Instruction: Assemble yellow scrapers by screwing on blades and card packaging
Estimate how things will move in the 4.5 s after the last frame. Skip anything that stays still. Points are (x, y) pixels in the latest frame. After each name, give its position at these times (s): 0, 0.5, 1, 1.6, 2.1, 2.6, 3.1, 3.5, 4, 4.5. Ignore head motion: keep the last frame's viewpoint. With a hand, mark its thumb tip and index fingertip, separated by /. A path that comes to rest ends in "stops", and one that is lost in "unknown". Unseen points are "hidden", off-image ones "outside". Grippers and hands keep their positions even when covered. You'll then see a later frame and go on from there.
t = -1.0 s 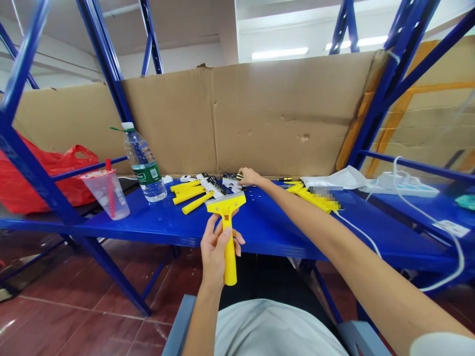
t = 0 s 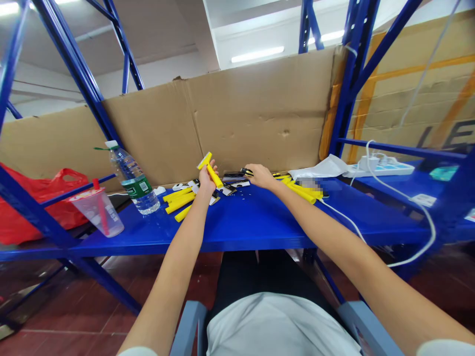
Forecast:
black and yellow screwdriver: (246, 172) (246, 174) (244, 177) (247, 165) (251, 159) (259, 155) (261, 153) (251, 175) (251, 167) (252, 160)
yellow scraper: (212, 172) (206, 168) (211, 163) (223, 166) (241, 180) (244, 177) (242, 175) (242, 173) (250, 172) (251, 175)
black and white packaging card: (234, 174) (234, 174) (234, 179) (234, 170) (236, 165) (239, 160) (236, 157) (232, 150) (236, 150) (241, 151)
left hand: (208, 163)/(210, 159) (197, 158)/(200, 154) (203, 155)/(196, 149) (220, 160)/(211, 150) (236, 170)/(235, 165) (231, 156)/(234, 159) (231, 160)/(228, 158) (227, 158)/(225, 153) (230, 161)/(230, 156) (225, 153)/(234, 157)
right hand: (245, 177)/(244, 175) (245, 177)/(244, 174) (243, 181)/(241, 180) (243, 168)/(243, 166) (247, 160)/(247, 157) (247, 153)/(254, 155) (249, 149)/(256, 153) (238, 155)/(234, 169) (236, 154)/(237, 164) (239, 159)/(247, 160)

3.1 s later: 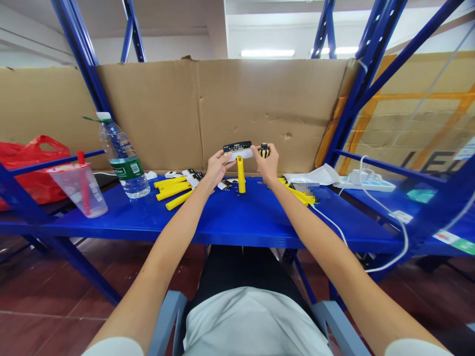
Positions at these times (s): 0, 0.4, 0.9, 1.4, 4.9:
black and yellow screwdriver: (264, 150) (251, 171) (253, 163) (254, 156) (297, 188)
yellow scraper: (240, 170) (241, 168) (249, 168) (250, 171) (196, 206)
black and white packaging card: (237, 150) (235, 143) (239, 143) (243, 145) (215, 187)
plastic drink cup with red straw: (80, 189) (80, 189) (80, 189) (80, 189) (213, 182)
left hand: (233, 153)/(230, 150) (229, 150)/(228, 145) (232, 154)/(232, 149) (228, 144)/(236, 150) (228, 205)/(222, 162)
right hand: (253, 144)/(259, 150) (241, 149)/(235, 162) (240, 147)/(239, 158) (242, 153)/(249, 155) (287, 188)/(290, 191)

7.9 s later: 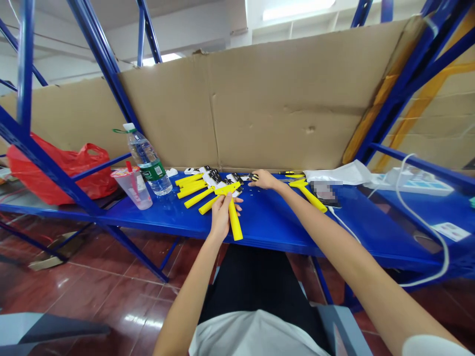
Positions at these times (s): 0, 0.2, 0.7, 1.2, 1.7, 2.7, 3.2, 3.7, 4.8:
black and yellow screwdriver: (253, 177) (247, 172) (259, 165) (286, 175) (290, 173) (293, 174) (281, 174) (276, 175) (266, 188)
yellow scraper: (232, 210) (232, 211) (233, 213) (234, 215) (235, 216) (236, 219) stops
black and white packaging card: (234, 178) (234, 178) (248, 166) (274, 198) stops
yellow clamp plate: hidden hidden hidden hidden hidden hidden (276, 178) (273, 180) (269, 192)
thin metal scraper blades: (281, 179) (281, 179) (281, 179) (281, 179) (281, 179) (281, 179) (278, 183) hidden (272, 202)
left hand: (234, 190)/(236, 195) (235, 192)/(234, 197) (239, 194)/(239, 199) (242, 195)/(242, 199) (243, 196)/(245, 202) (243, 198)/(248, 205) stops
right hand: (250, 184)/(251, 182) (238, 181)/(245, 179) (247, 174)/(256, 172) (283, 188)/(286, 185) (293, 185)/(292, 179) (301, 178)/(293, 176) (279, 183)/(279, 180) (275, 189)/(277, 182) (261, 198)/(268, 192)

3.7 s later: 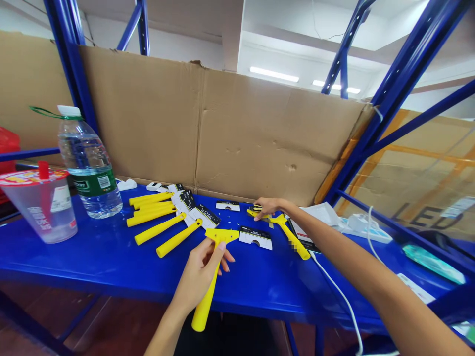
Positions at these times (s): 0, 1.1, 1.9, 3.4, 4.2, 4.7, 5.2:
black and yellow screwdriver: (257, 208) (249, 224) (252, 229) (235, 235) (269, 202) (260, 209) (245, 218)
yellow scraper: (211, 275) (213, 276) (214, 277) (204, 273) (204, 277) (202, 279) (201, 280)
yellow clamp plate: (255, 214) (256, 233) (248, 230) stops
thin metal scraper blades: hidden (255, 243) (248, 248) (247, 249) (273, 216) (264, 223) (255, 229)
left hand: (227, 242)/(229, 251) (230, 242)/(229, 253) (231, 244)/(230, 255) (214, 232)/(212, 250) (212, 233)/(216, 261) (203, 233)/(219, 232) (215, 232)/(219, 238)
right hand: (255, 223)/(256, 214) (243, 238)/(250, 228) (248, 249)/(246, 231) (235, 251)/(236, 245) (265, 213)/(269, 209) (257, 221)/(257, 216) (245, 233)/(244, 226)

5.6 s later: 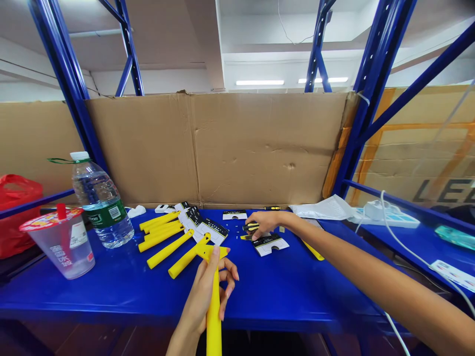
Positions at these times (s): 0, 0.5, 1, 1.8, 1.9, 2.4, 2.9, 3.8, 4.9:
black and yellow screwdriver: (252, 227) (254, 207) (249, 226) (258, 247) (260, 250) (260, 248) (261, 254) (305, 235) (281, 213)
yellow scraper: (214, 299) (215, 297) (222, 299) (218, 309) stops
yellow clamp plate: (247, 237) (254, 220) (251, 248) (260, 291) (259, 293) (235, 274) (232, 289) (234, 279) (240, 273)
thin metal scraper blades: (263, 230) (260, 223) (240, 234) (242, 260) (245, 262) (246, 260) (246, 264) (248, 263) (272, 219)
yellow scraper: (312, 248) (312, 248) (312, 248) (312, 248) (312, 248) (312, 248) (312, 248) (307, 242) (315, 265)
left hand: (224, 245)/(229, 250) (227, 246)/(235, 256) (247, 248)/(243, 257) (253, 267)/(242, 265) (254, 269)/(241, 266) (249, 262)/(239, 262) (250, 262)/(240, 263) (248, 262)/(236, 260) (247, 257)/(238, 259)
right hand: (253, 245)/(251, 235) (246, 219)/(255, 217) (236, 240)/(250, 235) (241, 263)/(248, 257) (243, 266)/(249, 259) (243, 263)/(251, 256) (247, 266)/(252, 260) (300, 244)/(301, 233) (273, 225)/(279, 222)

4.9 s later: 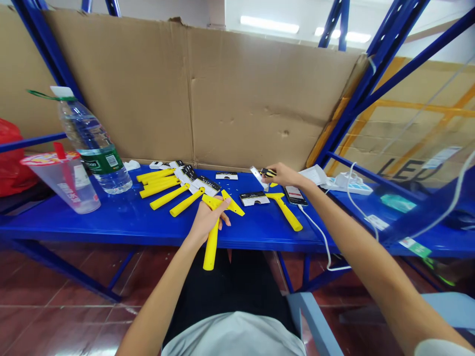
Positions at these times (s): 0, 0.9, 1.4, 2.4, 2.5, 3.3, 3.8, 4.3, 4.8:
black and yellow screwdriver: (268, 173) (266, 178) (263, 177) (260, 163) (256, 164) (245, 181) stops
thin metal scraper blades: (259, 178) (262, 185) (262, 185) (246, 157) (243, 160) (229, 176) stops
left hand: (236, 201)/(228, 204) (238, 204)/(230, 208) (239, 204)/(230, 208) (240, 205)/(230, 207) (239, 203)/(229, 206) (232, 194)/(228, 197) stops
right hand: (260, 183)/(265, 181) (260, 191)/(272, 184) (261, 190)/(269, 183) (246, 157)/(248, 164) (243, 160)/(245, 166) (230, 179)/(234, 182) (232, 175)/(236, 182) (229, 179)/(234, 183) (229, 181)/(234, 184)

